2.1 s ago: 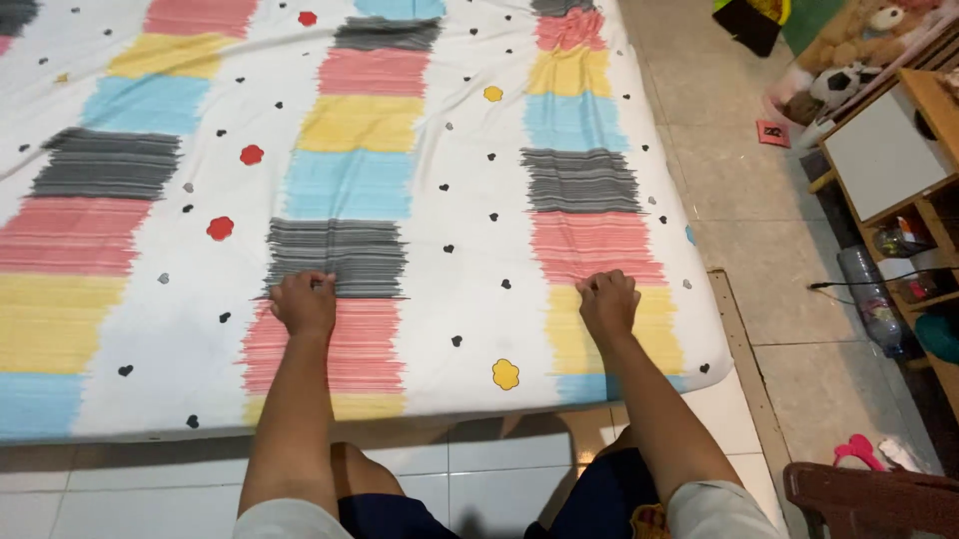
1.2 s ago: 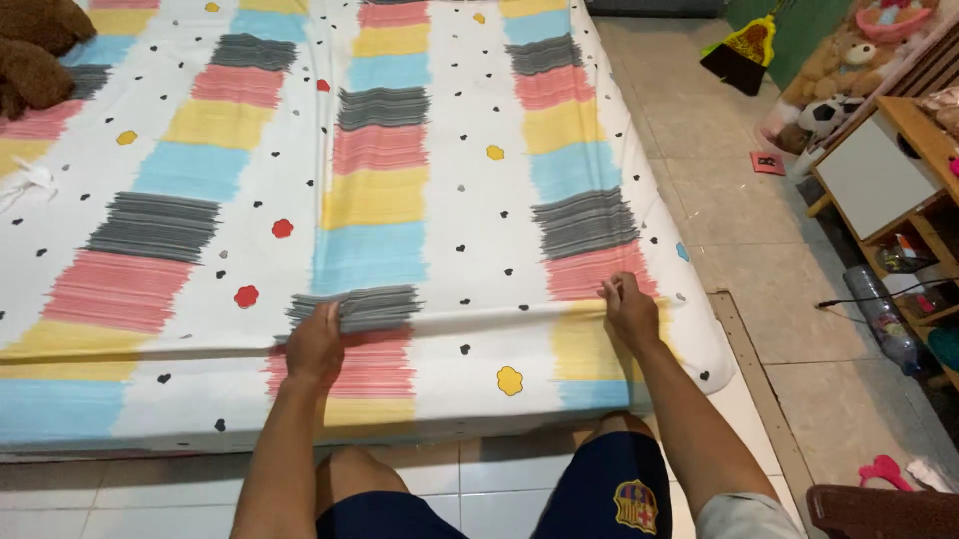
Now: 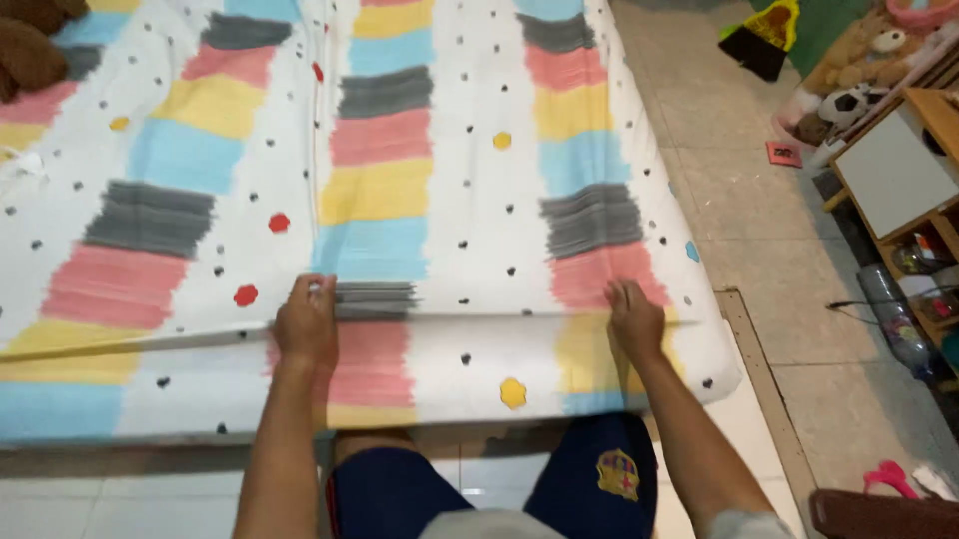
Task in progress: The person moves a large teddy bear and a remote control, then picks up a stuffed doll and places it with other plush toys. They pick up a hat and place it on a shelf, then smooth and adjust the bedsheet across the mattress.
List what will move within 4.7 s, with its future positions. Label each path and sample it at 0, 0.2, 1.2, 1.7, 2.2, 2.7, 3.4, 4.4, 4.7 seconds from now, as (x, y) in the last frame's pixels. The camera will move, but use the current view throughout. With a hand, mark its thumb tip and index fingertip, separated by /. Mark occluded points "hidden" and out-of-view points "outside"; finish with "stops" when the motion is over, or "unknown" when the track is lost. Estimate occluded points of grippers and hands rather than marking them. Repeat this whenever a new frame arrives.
white bedsheet with colorful stripes: (360, 217) (360, 209) (341, 216) (343, 214) (357, 207) (380, 205) (411, 214) (434, 243) (414, 246)
left hand: (343, 290)/(333, 299) (359, 313)/(354, 316) (206, 378)/(177, 403) (184, 400)/(204, 411) (211, 404)/(229, 409) (346, 395)/(345, 392) (358, 391)/(352, 399) (463, 355)/(454, 358) (476, 357)/(469, 362)
right hand: (615, 292)/(613, 302) (596, 298)/(597, 305) (680, 304)/(707, 307) (713, 315)/(710, 312) (719, 300)/(717, 311) (679, 342)/(683, 332) (679, 332)/(690, 319) (574, 347)/(574, 338) (564, 346)/(561, 349)

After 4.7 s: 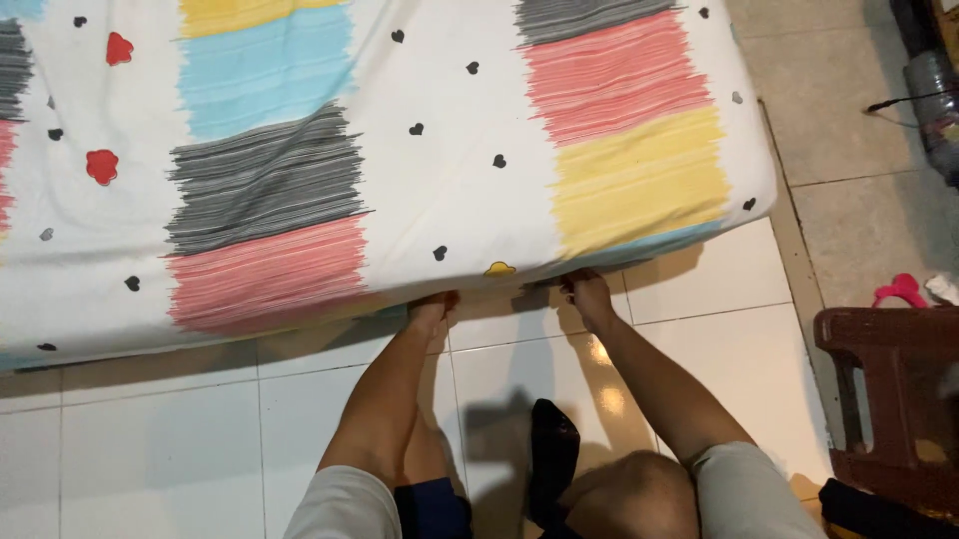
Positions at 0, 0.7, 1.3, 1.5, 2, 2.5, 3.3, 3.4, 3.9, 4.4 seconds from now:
white bedsheet with colorful stripes: (367, 157) (359, 149) (379, 136) (384, 134) (399, 139) (362, 131) (306, 119) (300, 108) (266, 100) (235, 123)
left hand: (460, 290)/(454, 294) (492, 287)/(491, 293) (587, 305)/(587, 297) (629, 251)/(626, 227) (642, 204)/(622, 146) (499, 203)/(468, 141) (358, 178)/(320, 146) (354, 178)/(317, 147) (341, 176)/(310, 142) (340, 176)/(309, 153)
right hand: (565, 271)/(562, 272) (571, 303)/(564, 314) (669, 252)/(643, 260) (710, 237)/(714, 239) (717, 239)/(710, 241) (735, 232)/(734, 234) (553, 112)/(568, 73) (623, 102)/(645, 72) (373, 155)/(375, 110) (502, 97)/(502, 83)

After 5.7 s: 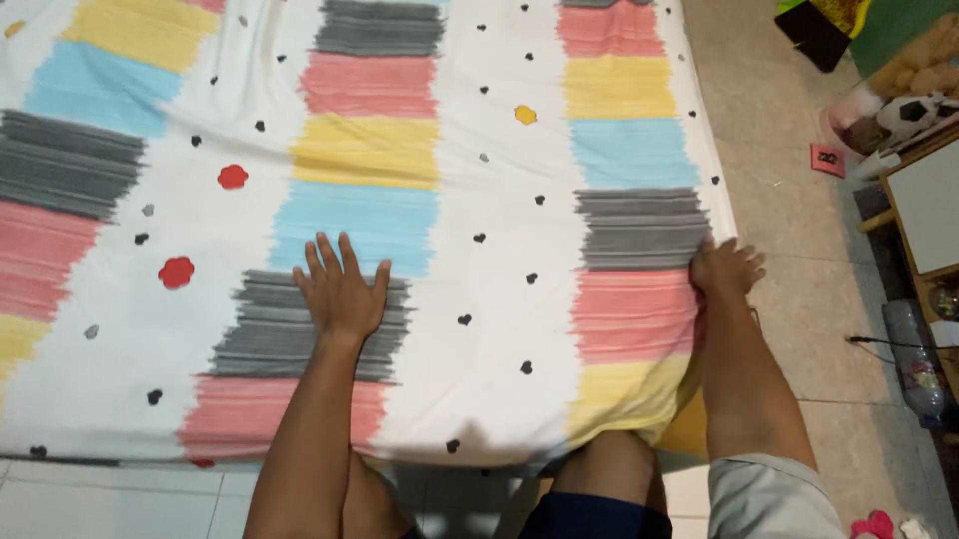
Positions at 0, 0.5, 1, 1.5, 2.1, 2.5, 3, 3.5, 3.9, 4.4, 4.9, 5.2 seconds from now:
white bedsheet with colorful stripes: (367, 225) (375, 217) (429, 198) (448, 189) (415, 204) (403, 214) (389, 217) (360, 206) (349, 218) (320, 238) (311, 229) (287, 208)
left hand: (387, 264)/(342, 240) (304, 253)/(258, 234) (361, 134)/(302, 122) (694, 170)/(700, 164) (337, 172)/(287, 161) (526, 178)/(484, 141) (502, 211)/(484, 176) (148, 325)/(91, 328) (150, 336)/(78, 344) (174, 354)/(92, 361) (173, 353)/(125, 346) (180, 366)/(155, 345)
right hand: (695, 228)/(729, 232) (607, 264)/(627, 238) (613, 243)/(633, 215) (612, 244)/(634, 221) (612, 242)/(633, 215) (616, 240)/(629, 214) (629, 235)/(643, 210) (636, 222)/(652, 199) (590, 208)/(631, 198) (207, 351)/(211, 303) (428, 226)/(445, 194) (515, 211)/(557, 194)

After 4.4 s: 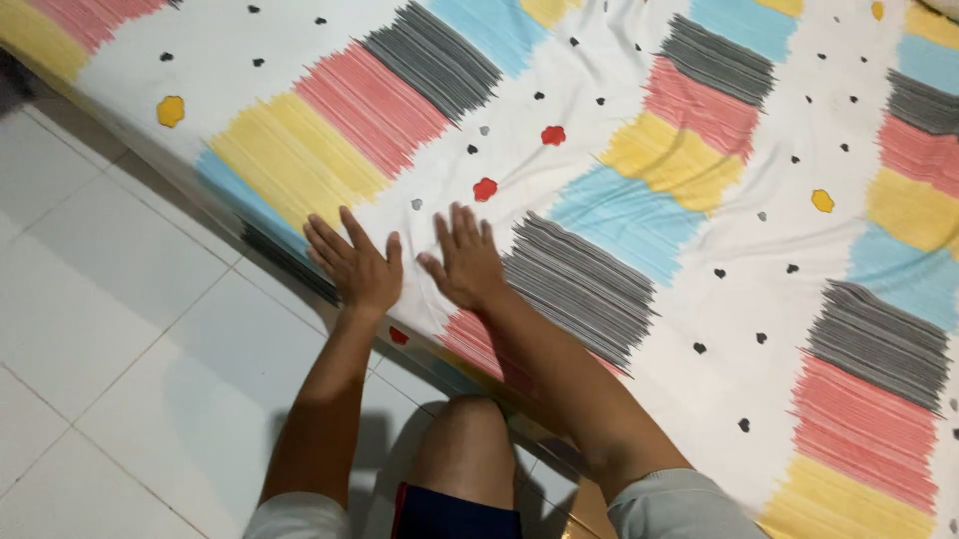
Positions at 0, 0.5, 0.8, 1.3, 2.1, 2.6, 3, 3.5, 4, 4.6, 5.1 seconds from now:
white bedsheet with colorful stripes: (577, 202) (562, 188) (550, 158) (483, 127) (522, 155) (525, 167) (490, 151) (496, 129) (502, 122) (480, 109) (455, 98)
left hand: (398, 238)/(342, 210) (395, 236)/(357, 208) (391, 249)/(374, 219) (377, 261)/(323, 232) (342, 257)/(304, 220) (568, 306)/(559, 248) (300, 170)/(234, 137) (299, 120)/(252, 95) (524, 90)/(508, 58) (298, 59)/(261, 47) (220, 68)/(163, 52)
right hand: (429, 250)/(447, 210) (656, 238)/(684, 216) (758, 268)/(806, 272) (475, 150)/(508, 122) (548, 188)/(554, 173) (639, 220)/(660, 202) (606, 213)/(631, 195) (508, 152)/(538, 132) (513, 112)/(520, 86) (508, 102)/(524, 83) (505, 114)/(526, 92)

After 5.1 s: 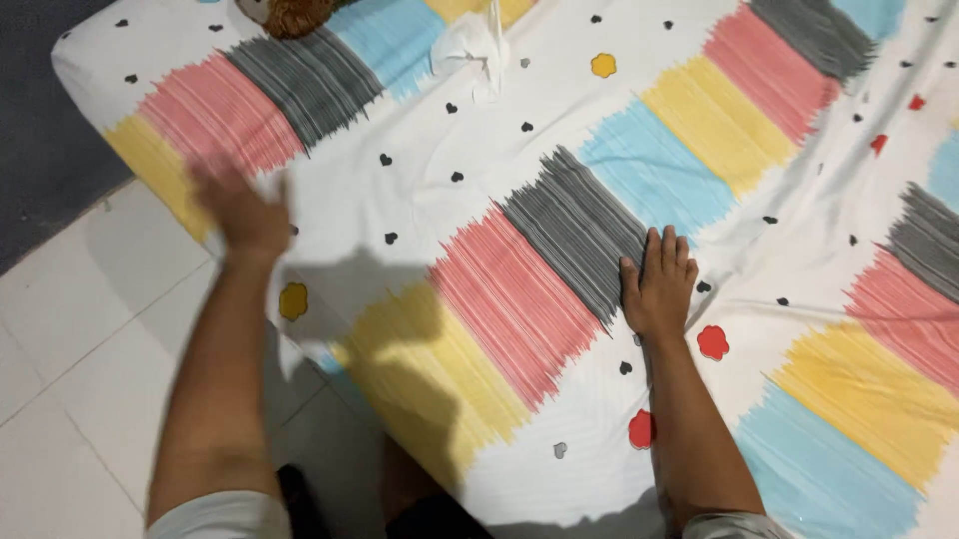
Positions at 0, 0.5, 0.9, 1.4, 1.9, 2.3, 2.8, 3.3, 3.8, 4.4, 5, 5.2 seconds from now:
white bedsheet with colorful stripes: (569, 240) (562, 209) (556, 199) (596, 196) (624, 202) (616, 191) (595, 180) (593, 176) (598, 175) (597, 174) (601, 165) (600, 165)
left hand: (292, 176)/(226, 155) (605, 205)/(596, 156) (437, 78)/(412, 35) (343, 36)/outside (355, 49)/(316, 24) (409, 85)/(381, 69) (391, 73)/(385, 76) (402, 75)/(399, 84) (392, 74)/(391, 84) (390, 77)/(359, 62) (348, 76)/(332, 90) (342, 69)/(327, 73)
right hand: (625, 260)/(651, 230) (635, 237)/(670, 211) (649, 239)/(690, 225) (617, 242)/(661, 235) (615, 239)/(654, 233) (608, 232)/(627, 239) (578, 223)/(601, 219) (579, 224)/(582, 230) (572, 229)/(576, 234) (565, 261)/(583, 263) (614, 291)/(630, 294) (624, 301)/(643, 301)

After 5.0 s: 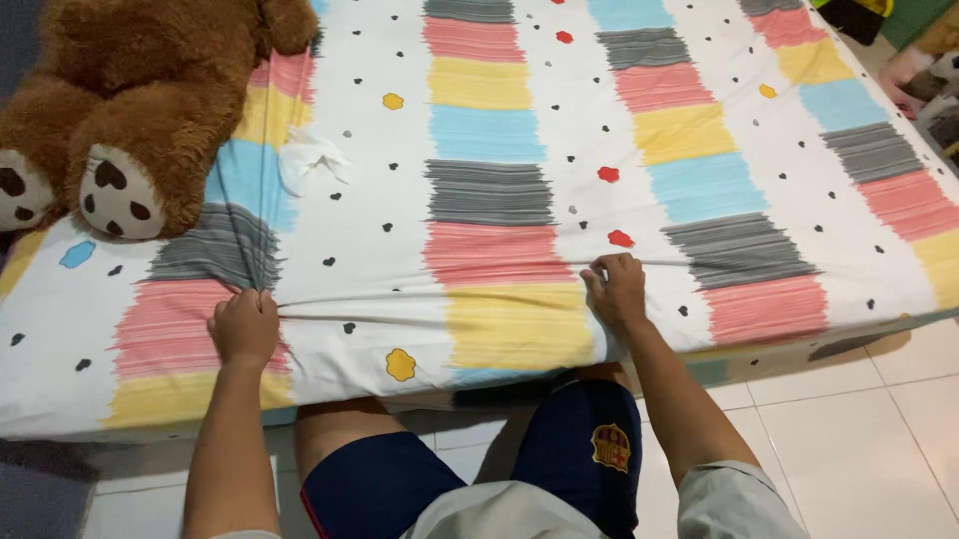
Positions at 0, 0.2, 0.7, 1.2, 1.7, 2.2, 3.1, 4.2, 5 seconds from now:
white bedsheet with colorful stripes: (502, 202) (502, 202) (511, 201) (506, 197) (529, 203) (544, 203) (537, 210) (503, 252) (521, 235)
left hand: (267, 293)/(261, 314) (259, 293)/(248, 306) (258, 302)/(243, 308) (222, 306)/(208, 316) (297, 347)/(271, 338) (287, 357)/(277, 353) (441, 376)/(434, 374) (526, 350)/(516, 298) (497, 303)/(470, 269)
right hand: (585, 272)/(596, 265) (598, 273)/(608, 262) (611, 273)/(617, 275) (616, 285)/(628, 284) (583, 321)/(592, 307) (585, 323)/(590, 323) (586, 354)/(593, 356) (617, 324)/(625, 312) (579, 286)/(590, 255)

